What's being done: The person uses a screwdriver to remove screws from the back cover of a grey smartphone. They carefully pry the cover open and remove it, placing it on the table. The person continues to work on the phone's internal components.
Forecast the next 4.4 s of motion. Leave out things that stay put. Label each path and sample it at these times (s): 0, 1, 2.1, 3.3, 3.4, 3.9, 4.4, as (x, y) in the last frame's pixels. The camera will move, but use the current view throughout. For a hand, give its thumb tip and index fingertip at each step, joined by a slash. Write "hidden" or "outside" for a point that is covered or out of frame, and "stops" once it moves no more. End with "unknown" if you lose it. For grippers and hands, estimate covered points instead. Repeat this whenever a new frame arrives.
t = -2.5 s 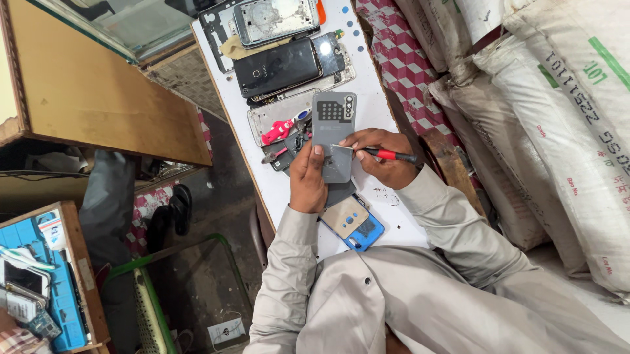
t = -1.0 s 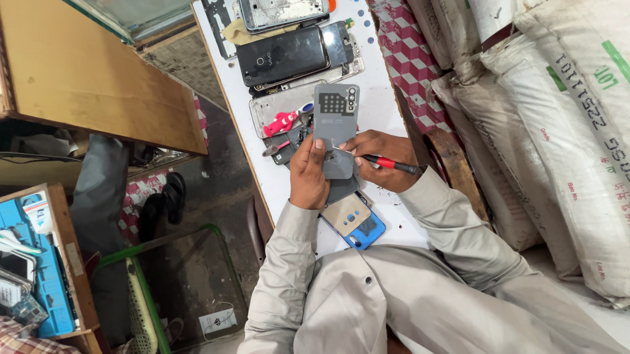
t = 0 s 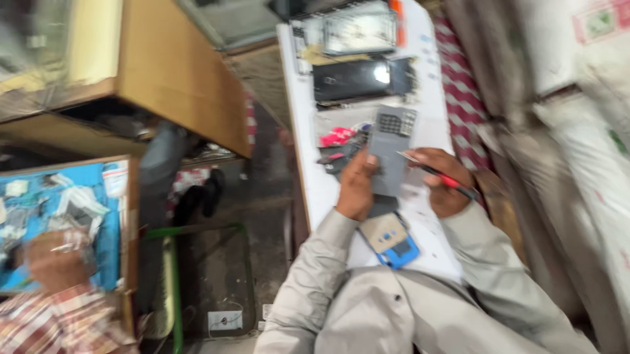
grey smartphone back cover: (391, 150) (389, 149) (384, 134) (391, 143) (393, 145) (393, 152) (409, 154)
red and black screwdriver: (445, 179) (524, 150) (425, 151) (420, 160) (422, 160) (421, 164) (441, 170)
left hand: (374, 156)/(381, 147) (372, 153)/(391, 144) (380, 159)/(357, 138) (363, 157)/(360, 148) (364, 158)/(361, 148) (359, 158)/(357, 152) (382, 166)/(375, 158)
right hand: (429, 184)/(419, 164) (516, 131)/(492, 130) (406, 130)/(407, 138) (395, 151)/(387, 132) (398, 151)/(385, 133) (399, 158)/(379, 143) (411, 160)/(399, 140)

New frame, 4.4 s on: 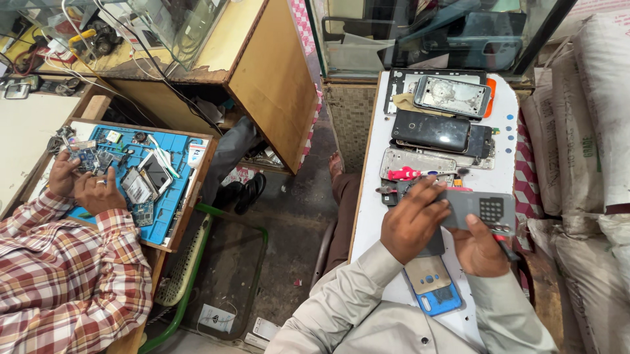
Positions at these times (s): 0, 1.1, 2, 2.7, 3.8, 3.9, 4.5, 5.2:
grey smartphone back cover: (472, 210) (473, 210) (481, 211) (480, 214) (481, 216) (482, 219) (478, 215) (478, 223)
red and black screwdriver: (498, 237) (504, 236) (510, 238) (502, 242) (503, 245) (504, 246) (503, 246) (501, 251)
left hand: (447, 211)/(444, 201) (451, 218)/(449, 211) (456, 220)/(447, 207) (456, 220)/(444, 203) (453, 223)/(450, 203) (455, 223)/(450, 204) (437, 210)/(437, 210) (457, 238)/(446, 229)
right hand: (470, 218)/(462, 196) (480, 218)/(472, 199) (490, 217)/(489, 203) (472, 221)/(480, 203) (474, 226)/(485, 210) (474, 227)/(484, 210) (477, 226)/(474, 213) (478, 230)/(483, 217)

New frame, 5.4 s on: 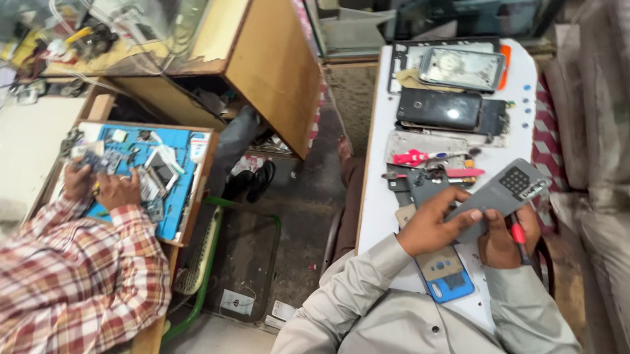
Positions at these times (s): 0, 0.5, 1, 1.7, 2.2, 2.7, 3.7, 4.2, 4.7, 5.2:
grey smartphone back cover: (497, 201) (471, 161) (475, 171) (495, 183) (473, 180) (465, 176) (464, 182) stops
red and black screwdriver: (518, 232) (518, 225) (518, 232) (516, 228) (507, 224) (512, 240) (492, 230) stops
left hand: (475, 217)/(468, 205) (463, 183)/(466, 172) (464, 196)/(460, 174) (465, 199)/(470, 186) (446, 180)/(462, 162) (436, 178)/(455, 164) (435, 182)/(447, 181) stops
right hand: (493, 210)/(496, 199) (508, 210)/(516, 191) (512, 208)/(511, 195) (510, 206)/(516, 189) (492, 201)/(493, 192) (502, 217)/(503, 198) (474, 211)/(482, 205) stops

